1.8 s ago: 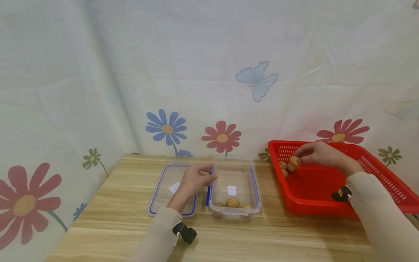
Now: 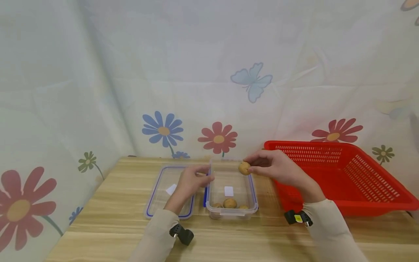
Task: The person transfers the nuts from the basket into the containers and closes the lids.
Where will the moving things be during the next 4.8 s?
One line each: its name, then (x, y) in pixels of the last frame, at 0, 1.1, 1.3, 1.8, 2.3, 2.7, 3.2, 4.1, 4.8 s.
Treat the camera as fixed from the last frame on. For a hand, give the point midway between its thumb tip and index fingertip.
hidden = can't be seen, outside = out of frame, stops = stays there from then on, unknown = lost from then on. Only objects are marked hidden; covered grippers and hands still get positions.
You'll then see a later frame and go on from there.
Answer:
walnut: (244, 168) (221, 192) (220, 192) (218, 197) stops
right hand: (241, 166) (218, 188) (216, 190) (214, 193) (215, 194) (217, 190) (221, 180) (255, 146) (270, 144)

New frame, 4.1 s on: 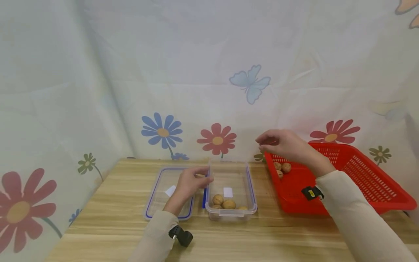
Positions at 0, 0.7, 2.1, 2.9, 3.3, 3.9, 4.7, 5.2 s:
walnut: (286, 167) (286, 167) (286, 169) (286, 171) (286, 167) (282, 154) (267, 149) (253, 161)
right hand: (254, 146) (269, 145) (275, 166) (278, 169) (277, 165) (274, 153) (263, 148) (250, 160)

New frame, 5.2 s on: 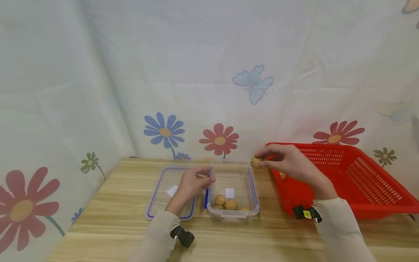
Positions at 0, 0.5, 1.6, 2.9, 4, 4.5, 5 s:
walnut: (256, 162) (248, 172) (234, 196) (231, 204) stops
right hand: (253, 161) (244, 169) (229, 194) (225, 205) (243, 175) (266, 151) (274, 147)

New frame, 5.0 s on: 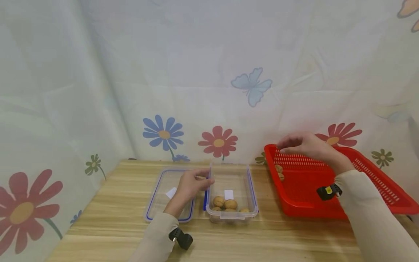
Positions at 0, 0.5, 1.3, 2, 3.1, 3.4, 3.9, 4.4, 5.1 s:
walnut: (281, 176) (281, 176) (281, 176) (282, 178) (283, 175) (283, 168) (285, 157) (276, 158) (257, 174)
right hand: (273, 150) (275, 161) (272, 173) (273, 176) (273, 172) (274, 166) (277, 156) (270, 157) (252, 172)

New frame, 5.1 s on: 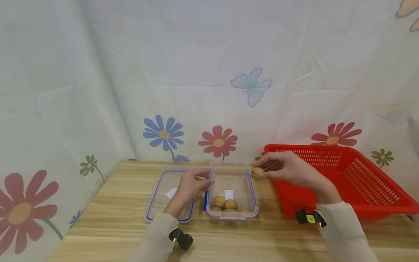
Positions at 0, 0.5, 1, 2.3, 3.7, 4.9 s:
walnut: (257, 172) (248, 182) (243, 192) (244, 202) (243, 193) (243, 193)
right hand: (252, 171) (242, 181) (237, 190) (236, 197) (269, 149) (271, 161)

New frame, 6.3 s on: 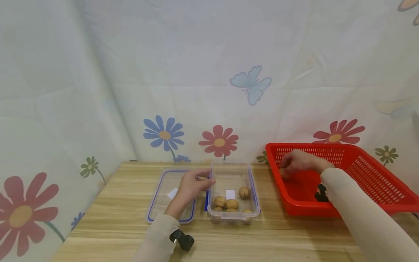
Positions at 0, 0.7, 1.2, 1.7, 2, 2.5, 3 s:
walnut: (283, 172) (283, 157) (279, 151) (267, 163) (260, 171) (252, 187) (247, 196)
right hand: (274, 171) (274, 156) (273, 150) (262, 163) (257, 170) (246, 185) (241, 194)

